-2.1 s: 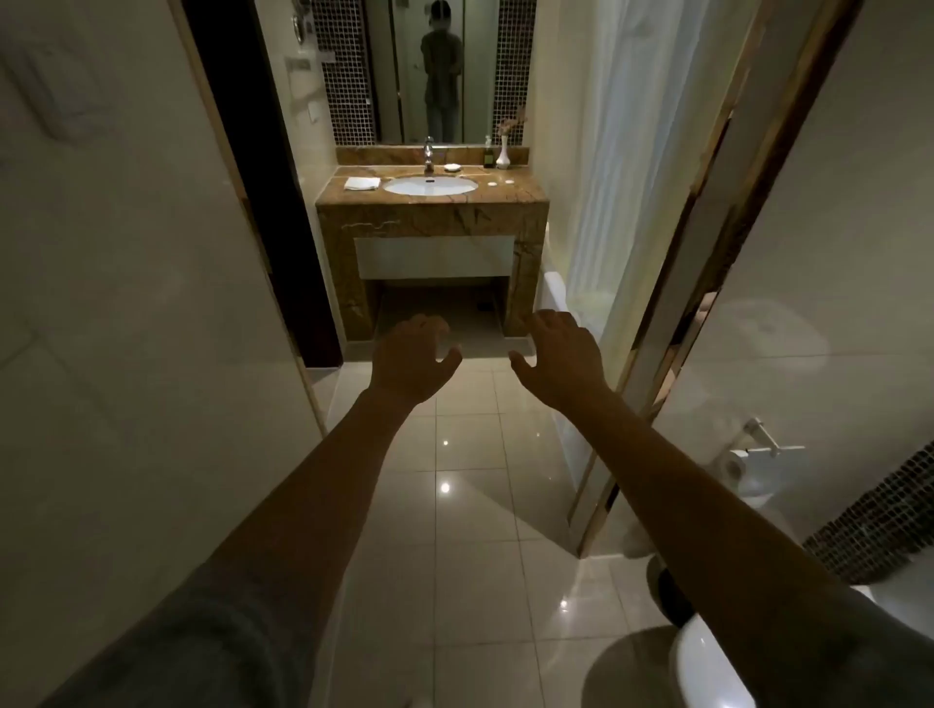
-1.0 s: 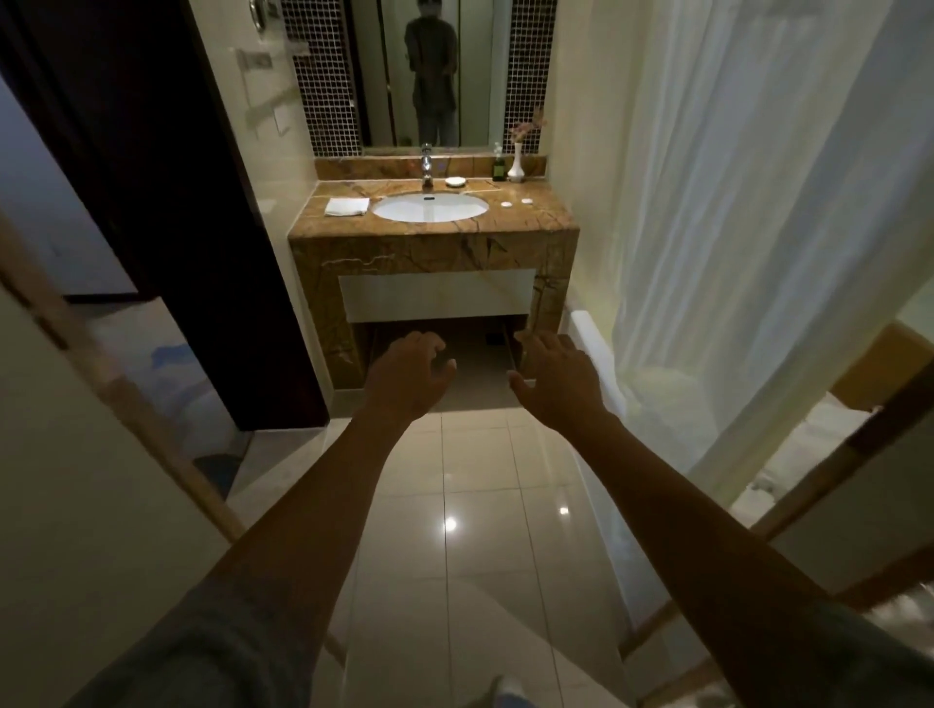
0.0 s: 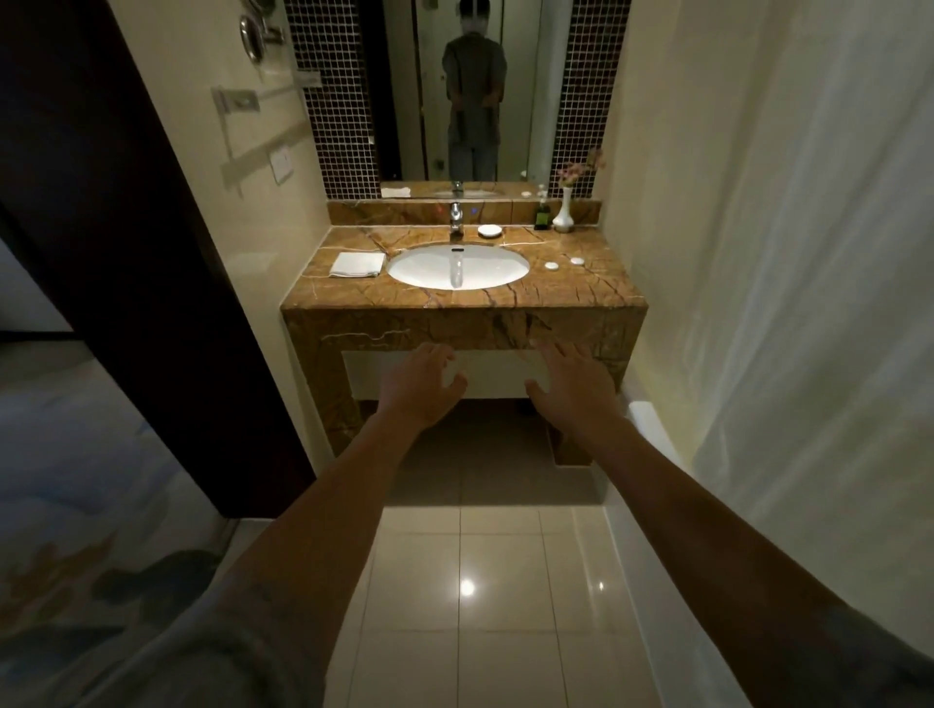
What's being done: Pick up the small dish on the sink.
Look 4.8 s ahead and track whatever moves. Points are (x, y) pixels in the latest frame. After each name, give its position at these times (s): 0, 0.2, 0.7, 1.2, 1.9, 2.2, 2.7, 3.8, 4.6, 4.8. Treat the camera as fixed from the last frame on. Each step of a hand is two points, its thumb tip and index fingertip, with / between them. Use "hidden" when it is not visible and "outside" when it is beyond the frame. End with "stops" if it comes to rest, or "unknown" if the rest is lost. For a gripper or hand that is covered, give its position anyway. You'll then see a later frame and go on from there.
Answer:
small white dish: (490, 231) (490, 231) (490, 231) (490, 231) (490, 231) (490, 231) (490, 231) (489, 231) (482, 241) (476, 248)
left hand: (462, 371)/(451, 354) (449, 332)/(441, 319) (457, 278)/(449, 273) (460, 241)/(453, 238) (454, 216)/(452, 215) (460, 215)/(457, 216) (475, 207)/(474, 207) (479, 230)/(475, 237) (473, 243)/(469, 244) (469, 249)/(462, 252)
right hand: (525, 380)/(536, 342) (505, 334)/(517, 302) (500, 280)/(512, 260) (500, 246)/(508, 228) (480, 223)/(489, 212) (483, 221)/(491, 212) (492, 210)/(497, 203) (499, 231)/(498, 235) (493, 245)/(495, 241) (487, 248)/(491, 245)

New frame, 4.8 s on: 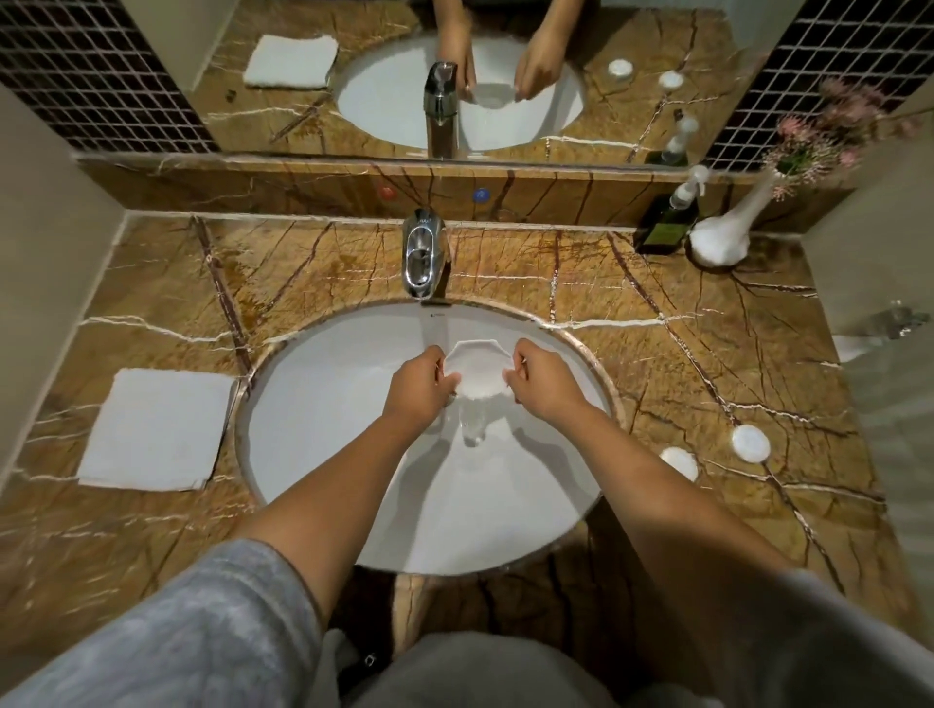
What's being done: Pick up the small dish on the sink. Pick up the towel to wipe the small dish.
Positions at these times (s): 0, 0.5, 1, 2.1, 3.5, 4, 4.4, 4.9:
small white dish: (479, 368) (453, 394) (379, 401) (57, 487) (221, 414) (378, 370) (380, 367) (378, 375)
white towel: (158, 428) (158, 428) (158, 428) (158, 432) (217, 387) (371, 381) (399, 393) (391, 417)
left hand: (459, 370)/(441, 375) (427, 396)/(419, 399) (343, 401)/(360, 398) outside/(33, 501) (181, 412)/(205, 401) (348, 365)/(384, 366) (348, 360)/(365, 355) (343, 363)/(360, 358)
right hand: (508, 371)/(520, 372) (489, 389)/(497, 390) (416, 406)/(427, 413) (169, 405)/(184, 377) (235, 416)/(230, 364) (375, 411)/(368, 363) (403, 397)/(395, 372) (389, 421)/(394, 432)

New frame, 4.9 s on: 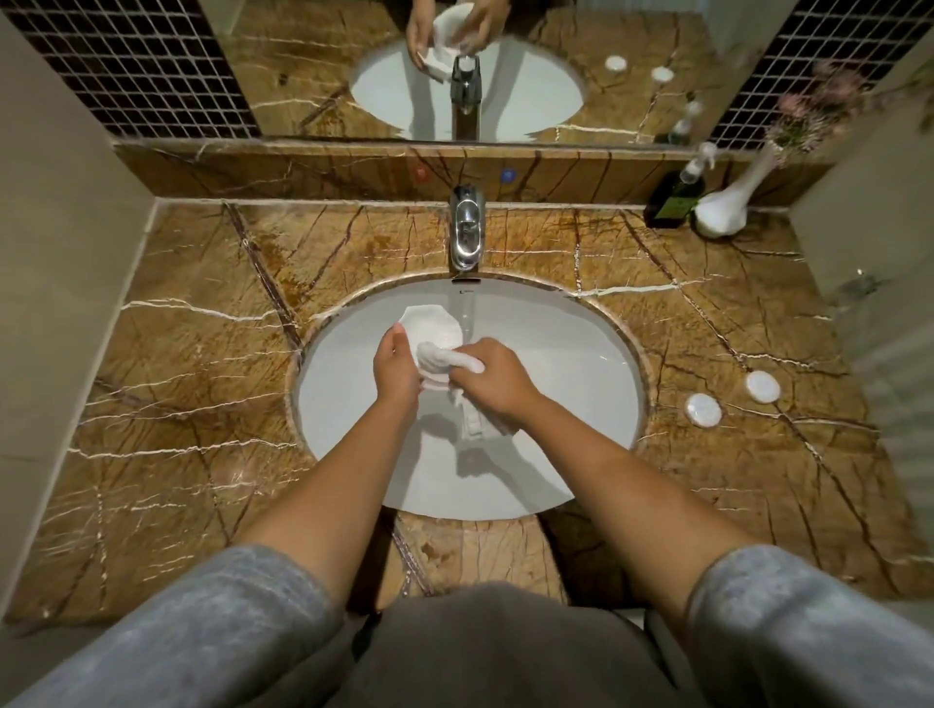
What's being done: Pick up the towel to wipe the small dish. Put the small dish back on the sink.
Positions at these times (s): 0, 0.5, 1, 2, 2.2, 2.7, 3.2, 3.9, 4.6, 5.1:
small white dish: (429, 339) (440, 340) (464, 359) (457, 367) (458, 362) (451, 363) (447, 346) (395, 359) (143, 405) (136, 428)
white towel: (458, 368) (494, 359) (487, 323) (509, 351) (482, 351) (508, 355) (454, 356) (478, 351) (219, 412) (208, 475)
left hand: (398, 328)/(409, 325) (427, 333)/(428, 328) (451, 355)/(466, 343) (438, 361)/(455, 344) (433, 361)/(445, 309) (431, 357)/(420, 355) (420, 334)/(447, 342) (362, 339)/(371, 342) (72, 414)/(101, 413) (64, 440)/(93, 436)
right hand: (455, 372)/(458, 384) (486, 345)/(483, 351) (491, 321)/(485, 322) (518, 356)/(513, 361) (492, 362)/(476, 356) (512, 359)/(504, 363) (451, 386)/(450, 335) (485, 361)/(481, 340) (184, 414)/(186, 378) (179, 469)/(177, 413)

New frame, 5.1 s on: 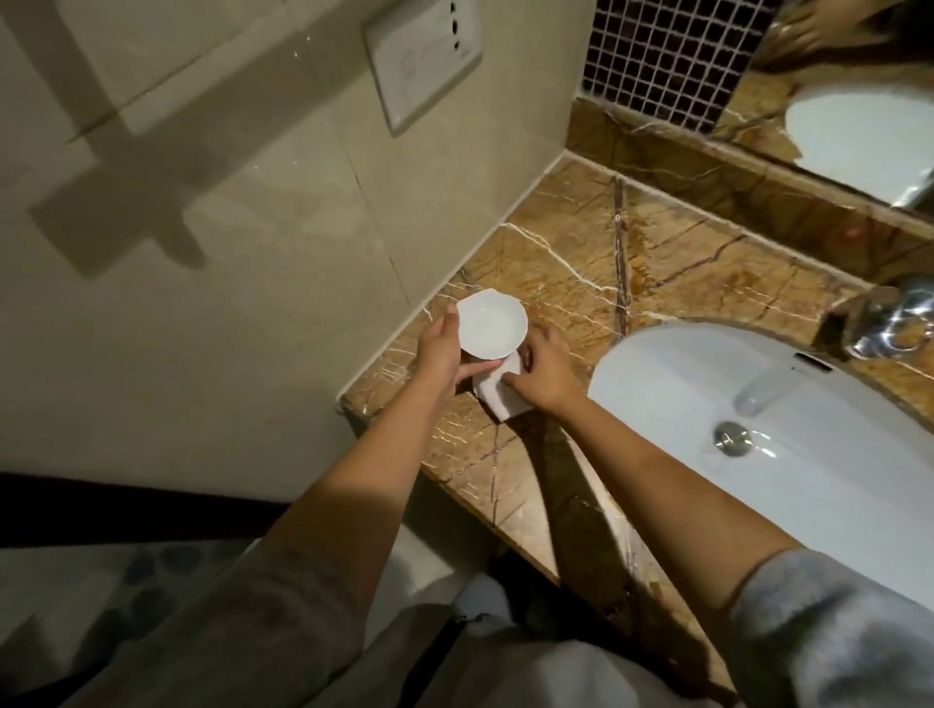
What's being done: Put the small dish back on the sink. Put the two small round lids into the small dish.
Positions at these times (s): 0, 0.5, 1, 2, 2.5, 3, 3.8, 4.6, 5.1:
small white dish: (490, 324) (743, 393) outside outside stops
white towel: (502, 388) (483, 354) stops
left hand: (458, 306)/(467, 313) (719, 351)/(719, 363) (894, 411)/(905, 418) (862, 421)/(856, 420) outside outside outside outside outside
right hand: (500, 373)/(517, 329) (787, 403)/(767, 404) outside outside outside outside outside outside outside

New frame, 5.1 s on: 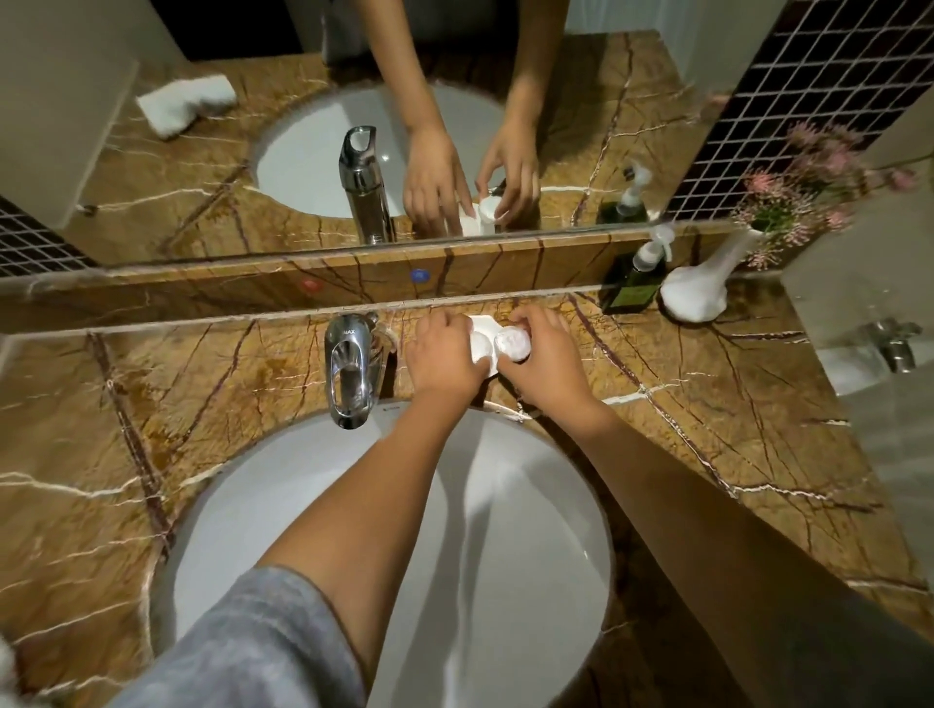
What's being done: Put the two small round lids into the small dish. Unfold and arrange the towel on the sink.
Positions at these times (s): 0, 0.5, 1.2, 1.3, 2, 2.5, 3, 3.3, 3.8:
white towel: (7, 676) (7, 676) (7, 676) (7, 676) (4, 685) (58, 666) outside (93, 569) (74, 592)
small round white lid: (512, 343) (472, 344) stops
left hand: (485, 352)/(465, 320) (441, 369)/(433, 346) (406, 475)/(403, 453) (354, 514)/(353, 489) outside outside outside outside/(9, 660) outside
right hand: (502, 357)/(509, 322) (471, 363)/(468, 321) (449, 432)/(454, 398) (411, 475)/(415, 440) outside outside outside outside/(49, 678) outside/(40, 697)

